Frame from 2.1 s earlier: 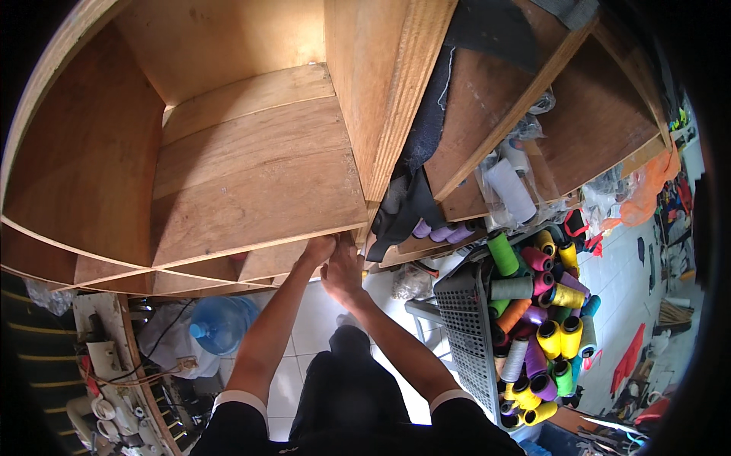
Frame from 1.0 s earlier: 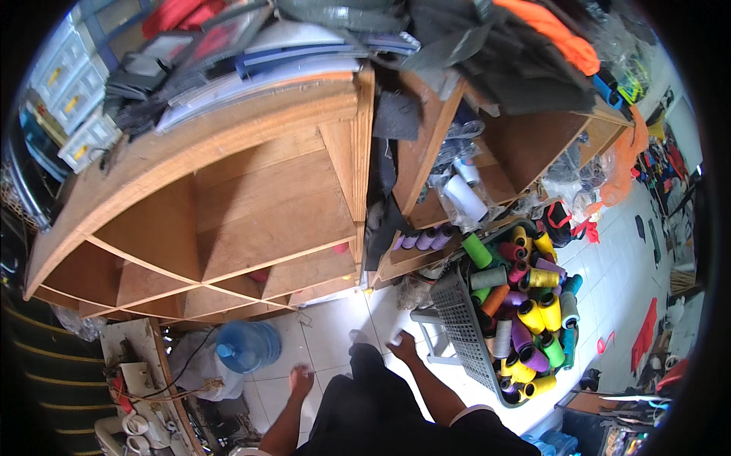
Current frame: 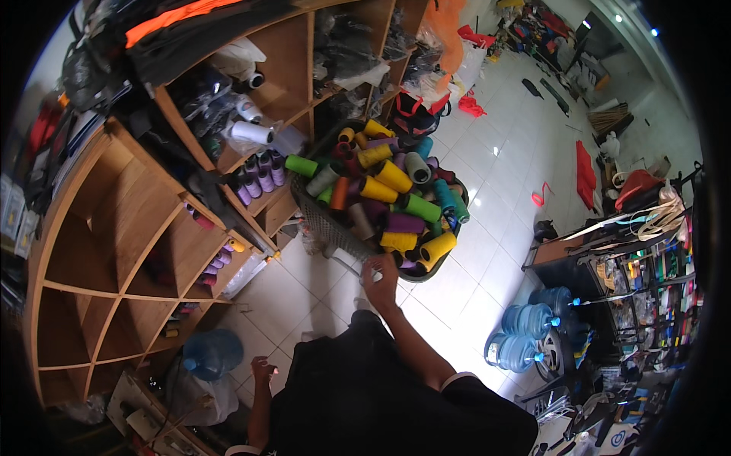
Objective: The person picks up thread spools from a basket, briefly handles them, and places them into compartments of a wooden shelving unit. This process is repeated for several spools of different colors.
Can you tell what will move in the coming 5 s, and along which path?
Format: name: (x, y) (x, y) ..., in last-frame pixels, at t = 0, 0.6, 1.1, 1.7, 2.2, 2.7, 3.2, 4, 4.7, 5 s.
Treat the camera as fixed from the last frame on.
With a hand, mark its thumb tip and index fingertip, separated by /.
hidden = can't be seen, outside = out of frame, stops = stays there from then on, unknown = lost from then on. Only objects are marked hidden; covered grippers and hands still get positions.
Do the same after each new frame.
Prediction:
bright green thread spool: (421, 209) (421, 209) (421, 209) (421, 209) (421, 209) (421, 209) (421, 209) (439, 199) (435, 195) (435, 195)
sage green thread spool: (459, 207) (459, 207) (462, 189) (477, 175) (477, 175) (477, 175) hidden hidden hidden hidden
left hand: (275, 368)/(265, 357) (301, 356)/(295, 350) (312, 366)/(313, 366) (317, 354)/(317, 357) (317, 359)/(317, 361) (316, 358)/(316, 360) (319, 361)/(320, 362) (320, 362)/(321, 364) (323, 360)/(324, 362) (309, 324)/(309, 326)
right hand: (368, 265)/(372, 263) (451, 222)/(463, 215) (457, 205)/(462, 199) (443, 204)/(447, 191) (454, 205)/(462, 186) (445, 194)/(448, 178) (437, 197)/(448, 179) (442, 208)/(450, 195) (421, 231)/(420, 211) (415, 233)/(413, 214)

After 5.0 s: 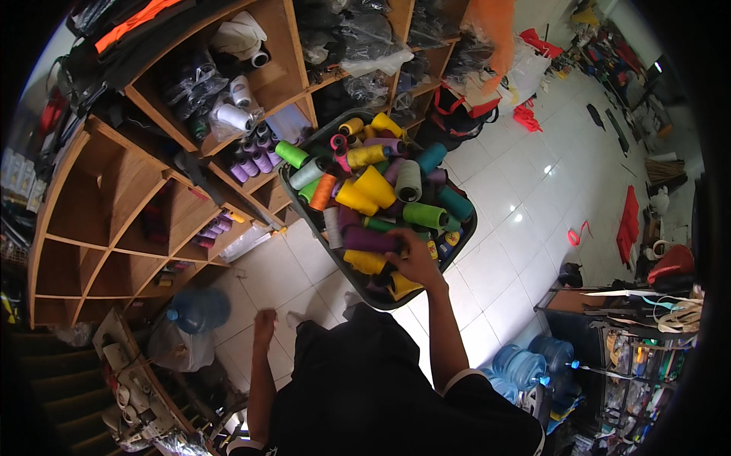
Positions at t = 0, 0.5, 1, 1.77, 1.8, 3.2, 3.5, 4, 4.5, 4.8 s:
large purple thread spool: (371, 239) (310, 249) (184, 279) (127, 302) (126, 302) (115, 299) (112, 295) stops
left hand: (273, 312)/(275, 314) (317, 279)/(297, 238) (211, 296)/(185, 288) (139, 320)/(135, 309) (136, 320)/(134, 309) (107, 324)/(122, 298) (106, 323)/(118, 293) (120, 321)/(112, 298) (112, 320)/(116, 295) (110, 323)/(118, 293)
right hand: (389, 255)/(392, 233) (328, 241)/(327, 214) (194, 285)/(196, 276) (137, 317)/(139, 315) (136, 317)/(138, 315) (121, 312)/(123, 292) (119, 312)/(111, 295) (112, 307)/(110, 305) (111, 304)/(111, 298) (114, 304)/(115, 299)

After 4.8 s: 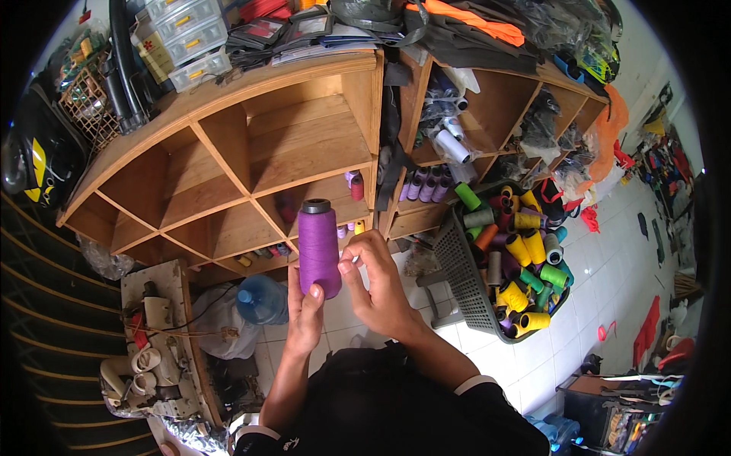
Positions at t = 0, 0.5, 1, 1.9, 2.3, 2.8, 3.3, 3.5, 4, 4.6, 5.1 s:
large purple thread spool: (319, 249) (323, 253) (330, 284) (321, 205) (313, 192) hidden hidden hidden hidden hidden hidden
left hand: (315, 286)/(314, 252) (313, 287)/(325, 254) (340, 306)/(330, 283) (328, 215)/(318, 206) (318, 197)/(309, 191) (314, 204)/(312, 196) (310, 198)/(309, 197) (309, 196)/(307, 195) (314, 196)/(307, 188) (320, 242)/(317, 237) (301, 386)/(301, 392)
right hand: (341, 265)/(345, 260) (346, 277)/(353, 249) (342, 300)/(342, 277) (335, 228)/(332, 207) (325, 208)/(322, 188) (325, 205)/(319, 196) (317, 182)/(312, 178) (320, 179)/(317, 174) (309, 186)/(310, 177) (331, 221)/(332, 219) (439, 369)/(440, 374)

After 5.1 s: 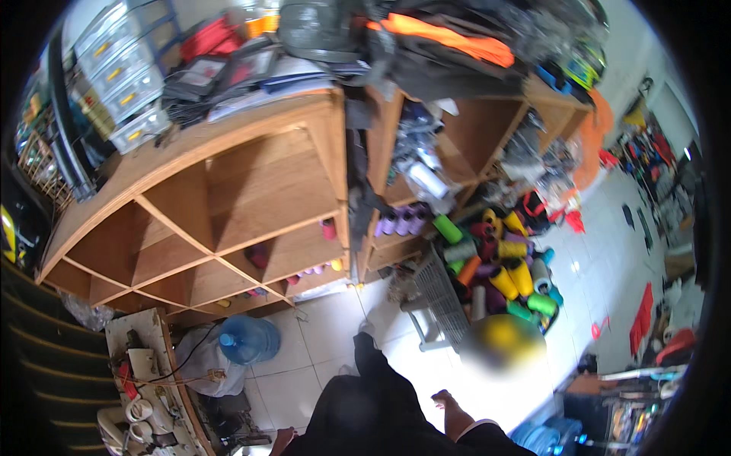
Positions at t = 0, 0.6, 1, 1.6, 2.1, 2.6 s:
dark green thread spool: (520, 311) (520, 311) (520, 311) (518, 311) (543, 309) (530, 302)
left hand: (292, 423)/(293, 429) (332, 383)/(329, 385) (353, 401)/(347, 401) (383, 364)/(380, 365) (473, 325)/(472, 323) (525, 321)/(521, 299)
right hand: (430, 396)/(432, 400) (468, 347)/(469, 345) (526, 331)/(535, 324) (523, 324)/(526, 311) (542, 329)/(543, 320) (532, 325)/(519, 320)

